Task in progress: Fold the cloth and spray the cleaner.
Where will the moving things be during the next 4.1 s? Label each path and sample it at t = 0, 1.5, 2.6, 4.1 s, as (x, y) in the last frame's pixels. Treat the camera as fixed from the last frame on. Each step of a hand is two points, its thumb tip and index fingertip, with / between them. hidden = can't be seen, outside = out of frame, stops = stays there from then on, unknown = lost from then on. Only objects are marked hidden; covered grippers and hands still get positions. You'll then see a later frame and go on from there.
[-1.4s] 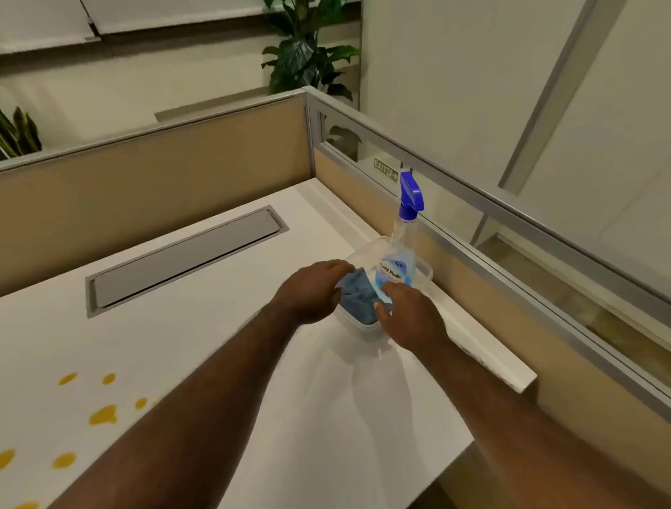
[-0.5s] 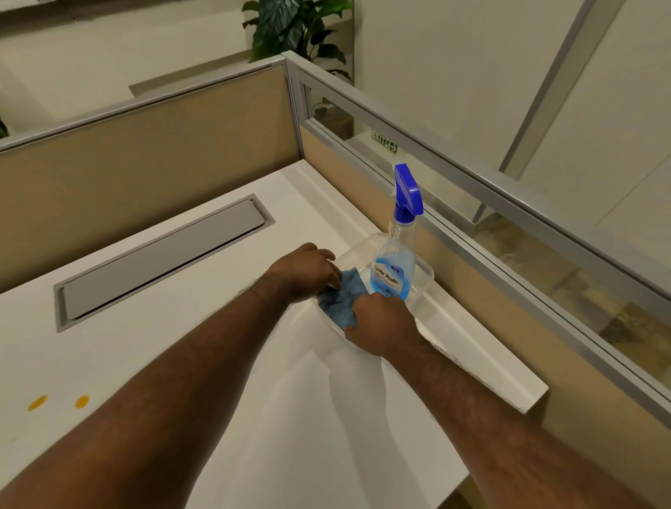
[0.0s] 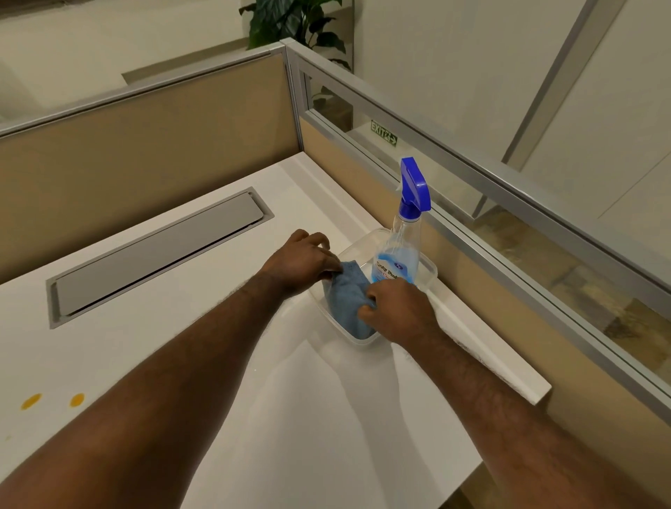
blue microfiber cloth: (349, 299) (230, 317) (200, 296) (69, 245)
spray bottle with blue trigger: (402, 241) (402, 241) (402, 241) (254, 328)
left hand: (331, 276)/(343, 266) (210, 336)/(209, 308) (114, 314)/(182, 264) outside/(69, 190)
right hand: (354, 302)/(370, 283) (232, 300)/(218, 285) (370, 250)/(409, 222) (177, 276)/(190, 271)

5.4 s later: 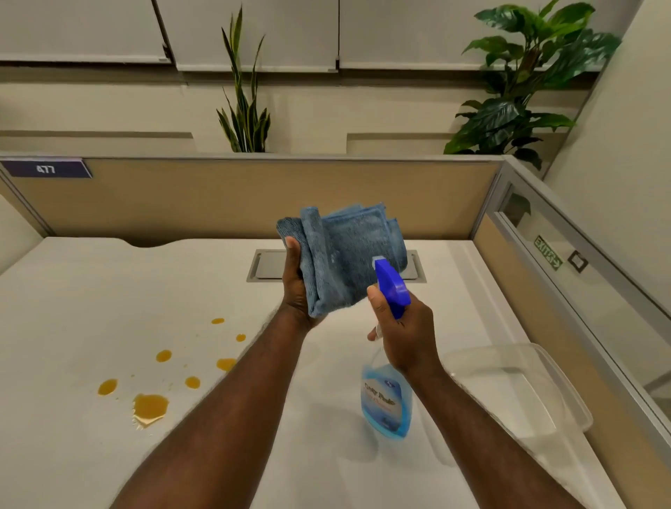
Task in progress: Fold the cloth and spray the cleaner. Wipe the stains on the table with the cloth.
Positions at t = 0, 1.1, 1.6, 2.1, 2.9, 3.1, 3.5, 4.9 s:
blue microfiber cloth: (342, 257) (319, 283) (263, 340) (184, 413) (288, 385) (292, 389) (295, 406) (115, 340)
spray bottle with blue trigger: (388, 359) (388, 363) (364, 383) stops
left hand: (310, 233)/(353, 227) (280, 265)/(320, 251) (201, 332)/(265, 296) (79, 432)/(178, 372) outside/(1, 387) outside (11, 415)/(6, 392) (12, 408)/(3, 385)
right hand: (372, 289)/(375, 303) (380, 319)/(393, 314) (340, 419)/(358, 406) (237, 380)/(236, 372) (284, 374)/(306, 382) (268, 363)/(282, 374) (266, 401)/(301, 375) (61, 359)/(95, 323)

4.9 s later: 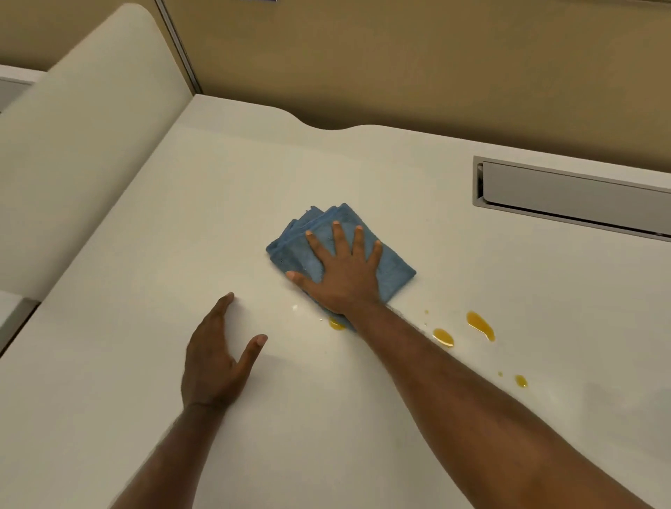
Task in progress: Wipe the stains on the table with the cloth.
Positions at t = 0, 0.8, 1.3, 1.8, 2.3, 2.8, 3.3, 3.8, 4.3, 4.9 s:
blue microfiber cloth: (341, 262) (461, 322) (580, 447) (404, 429) (496, 393) outside (413, 491) (281, 404) (337, 347) (579, 473)
left hand: (259, 332)/(230, 295) (252, 334)/(230, 296) (261, 342)/(240, 304) (274, 396)/(258, 342) (260, 441)/(242, 378) (277, 467)/(249, 400) (246, 454)/(233, 390) (213, 404)/(214, 348) (216, 399)/(212, 345) (230, 404)/(221, 348)
right hand: (289, 277)/(309, 233) (426, 309)/(458, 281) (529, 413)/(575, 387) (354, 416)/(381, 373) (450, 371)/(486, 341) (558, 489)/(599, 458) (360, 457)/(396, 419) (230, 384)/(265, 344) (297, 327)/(326, 297) (536, 419)/(581, 409)

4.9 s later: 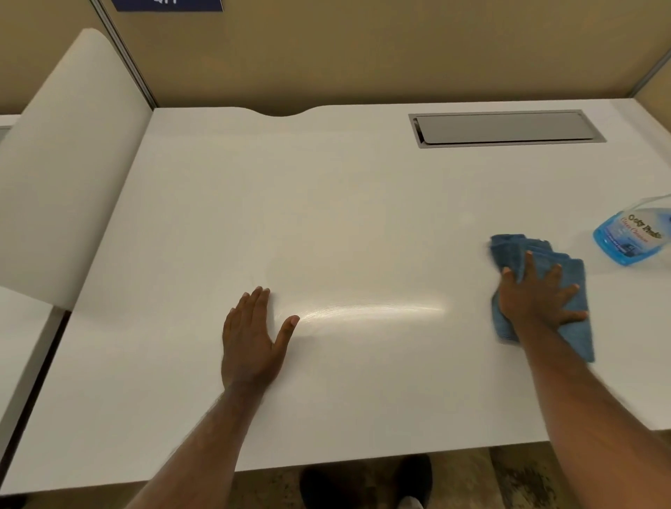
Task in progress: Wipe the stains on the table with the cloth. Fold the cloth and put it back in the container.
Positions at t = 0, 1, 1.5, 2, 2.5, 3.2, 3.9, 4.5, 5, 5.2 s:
blue microfiber cloth: (542, 294) (384, 321) (628, 319) outside outside outside outside outside outside outside
left hand: (290, 317)/(262, 290) (264, 303)/(253, 284) (438, 268)/(449, 275) (582, 303)/(580, 269) (670, 242)/(664, 246) outside outside outside outside outside
right hand: (506, 270)/(532, 255) (320, 280)/(321, 266) (520, 257)/(463, 264) (656, 309)/(637, 272) outside outside outside outside outside outside

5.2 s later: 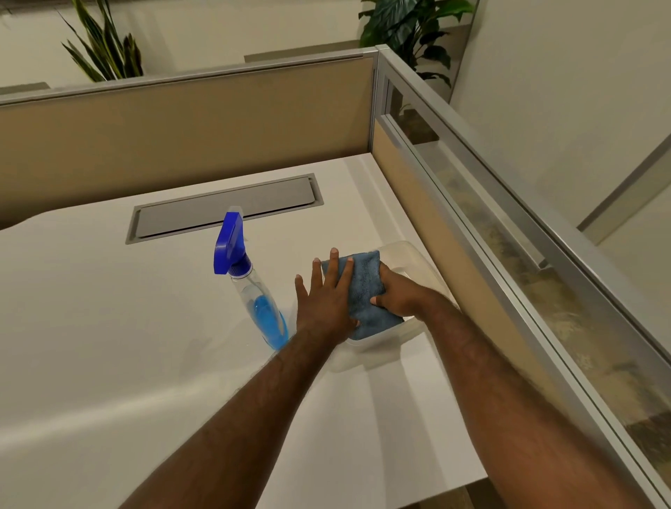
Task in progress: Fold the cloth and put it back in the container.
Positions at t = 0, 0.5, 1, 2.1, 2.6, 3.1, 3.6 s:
blue microfiber cloth: (364, 293) (352, 296) (352, 299) (345, 298) (320, 319) stops
spray bottle with blue trigger: (253, 289) (253, 289) (253, 289) (253, 289) (253, 289) (331, 216) (428, 249)
left hand: (365, 316)/(348, 255) (364, 319)/(350, 259) (362, 319)/(356, 275) (340, 321)/(337, 287) (276, 377)/(251, 349) (294, 360)/(262, 322) (294, 360)/(265, 324)
right hand: (371, 301)/(368, 259) (345, 317)/(367, 247) (351, 330)/(355, 278) (357, 278)/(359, 256) (224, 312)/(267, 279) (312, 234)/(353, 211) (404, 259)/(442, 241)

